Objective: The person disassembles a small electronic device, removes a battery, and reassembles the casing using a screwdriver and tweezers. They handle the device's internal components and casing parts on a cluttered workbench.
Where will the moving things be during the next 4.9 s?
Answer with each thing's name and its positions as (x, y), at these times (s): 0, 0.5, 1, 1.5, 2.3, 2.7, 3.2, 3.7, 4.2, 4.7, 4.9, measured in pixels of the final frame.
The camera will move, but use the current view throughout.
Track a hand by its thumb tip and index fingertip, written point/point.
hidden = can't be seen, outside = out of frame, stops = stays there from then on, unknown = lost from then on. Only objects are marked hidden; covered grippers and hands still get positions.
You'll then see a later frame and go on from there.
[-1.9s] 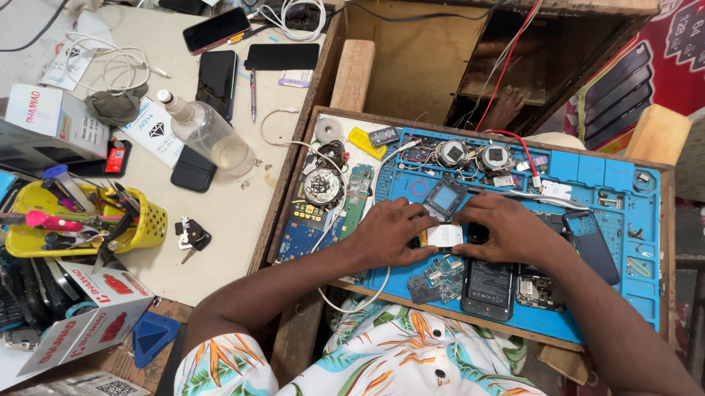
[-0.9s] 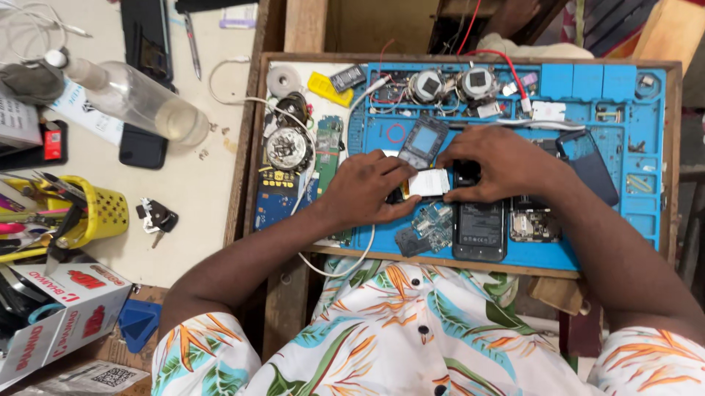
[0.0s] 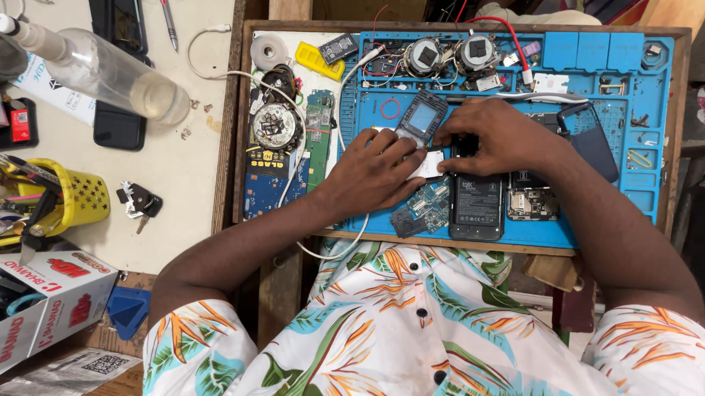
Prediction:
opened feature phone with white keypad board: (424, 166) (425, 166) (419, 169) (414, 172) (412, 171) (412, 170) (406, 162) (399, 150) (390, 157) (403, 155) (407, 146)
left hand: (421, 185)/(420, 153) (421, 184)/(432, 153) (426, 181)/(429, 144) (410, 193)/(402, 157) (404, 195)/(409, 155) (417, 178)/(414, 150) (405, 160)/(408, 143) (399, 129)/(413, 141) (393, 158)/(427, 162) (399, 138)/(417, 131) (402, 138)/(411, 115)
right hand: (445, 170)/(441, 144) (443, 167)/(438, 142) (442, 168)/(440, 143) (443, 169)/(441, 145) (444, 161)/(434, 145) (442, 164)/(436, 147) (442, 137)/(433, 132) (454, 120)/(438, 128) (446, 135)/(439, 125) (448, 128)/(437, 125) (443, 125)/(433, 121)

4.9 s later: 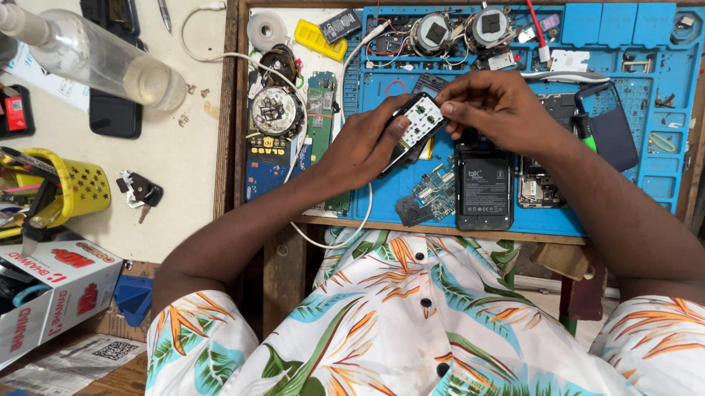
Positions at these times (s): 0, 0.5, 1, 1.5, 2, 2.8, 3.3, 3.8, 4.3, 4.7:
left hand: (404, 121)/(414, 97) (423, 142)/(421, 87) (423, 144)/(427, 101) (414, 140)/(421, 106) (409, 129)/(415, 101) (410, 128)/(415, 96) (410, 127)/(415, 91) (401, 119)/(411, 94) (402, 120)/(408, 94) (419, 144)/(419, 100)
right hand: (448, 107)/(438, 102) (445, 113)/(436, 105) (446, 114)/(437, 108) (443, 112)/(432, 101) (444, 130)/(437, 115) (441, 130)/(438, 120) stops

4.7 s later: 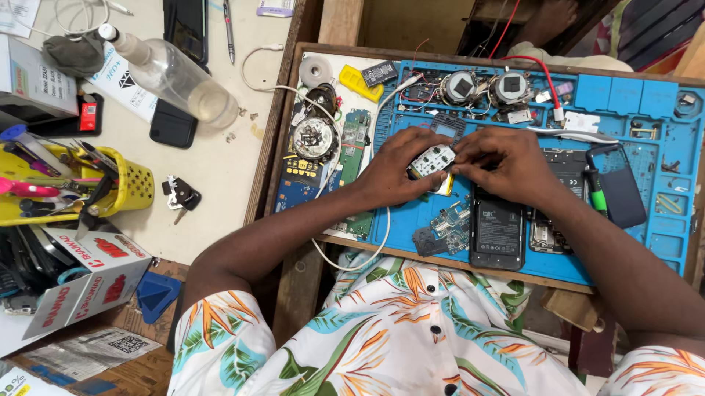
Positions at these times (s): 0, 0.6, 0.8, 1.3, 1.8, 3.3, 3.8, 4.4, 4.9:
opened feature phone with white keypad board: (430, 163) (427, 160) (427, 160) (428, 161) (428, 162) (428, 165) (428, 173) (428, 176) (426, 178)
left hand: (443, 180)/(447, 141) (443, 177)/(440, 136) (442, 176)/(438, 135) (443, 177)/(440, 136) (443, 179)/(440, 137) (439, 167)/(443, 137) (437, 159)/(445, 142) (442, 165)/(447, 145) (443, 172)/(451, 141)

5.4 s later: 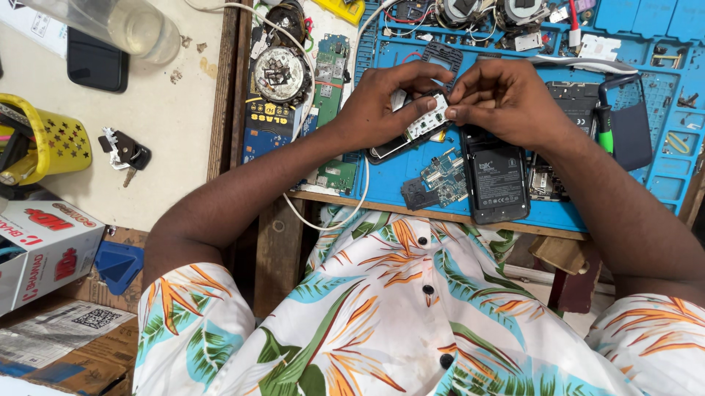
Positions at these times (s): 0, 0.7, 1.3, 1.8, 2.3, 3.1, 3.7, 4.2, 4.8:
left hand: (435, 104)/(447, 75) (433, 100)/(444, 71) (431, 99)/(443, 70) (429, 99)/(442, 71) (427, 100)/(440, 69) (428, 98)/(438, 69) (429, 99)/(440, 69) (427, 99)/(438, 69) (425, 99)/(433, 69)
right hand: (454, 114)/(459, 99) (452, 119)/(458, 102) (451, 121)/(462, 99) (451, 119)/(460, 98) (451, 118)/(465, 98) (454, 113)/(457, 94) (451, 114)/(459, 96) (454, 120)/(451, 104) (451, 127)/(449, 111)

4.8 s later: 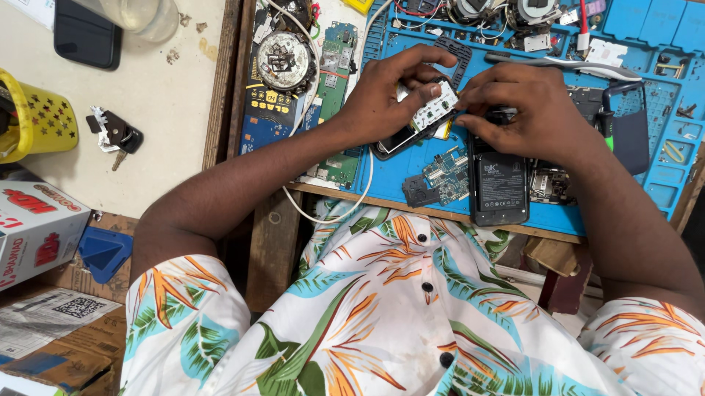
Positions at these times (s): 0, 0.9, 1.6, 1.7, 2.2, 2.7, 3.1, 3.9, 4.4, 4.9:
right hand: (463, 122)/(463, 105) (454, 114)/(465, 94) (462, 110)/(480, 97) (461, 110)/(479, 100) (460, 123)/(453, 108) (453, 114)/(460, 100) (463, 115)/(455, 103) (459, 106)/(462, 72) stops

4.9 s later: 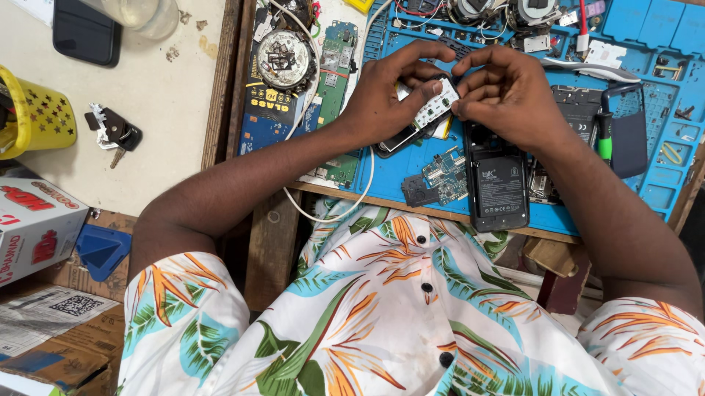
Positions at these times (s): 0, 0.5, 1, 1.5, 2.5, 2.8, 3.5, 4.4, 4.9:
opened feature phone with white keypad board: (424, 113) (422, 114) (420, 115) (421, 115) (422, 115) (423, 116) (424, 117) (445, 64) (441, 59)
left hand: (440, 88)/(448, 53) (441, 88)/(449, 53) (438, 87)/(450, 56) (441, 87)/(451, 53) (440, 89)/(452, 55) (440, 89)/(452, 56) (447, 91)/(457, 48) (423, 45)/outside (441, 83)/outside
right hand: (458, 106)/(458, 72) (460, 103)/(457, 68) (454, 103)/(455, 65) (454, 102)/(453, 61) (456, 110)/(457, 57) (458, 111)/(454, 55) (459, 98)/(450, 65) (480, 99)/(475, 58) (467, 94)/(463, 75)

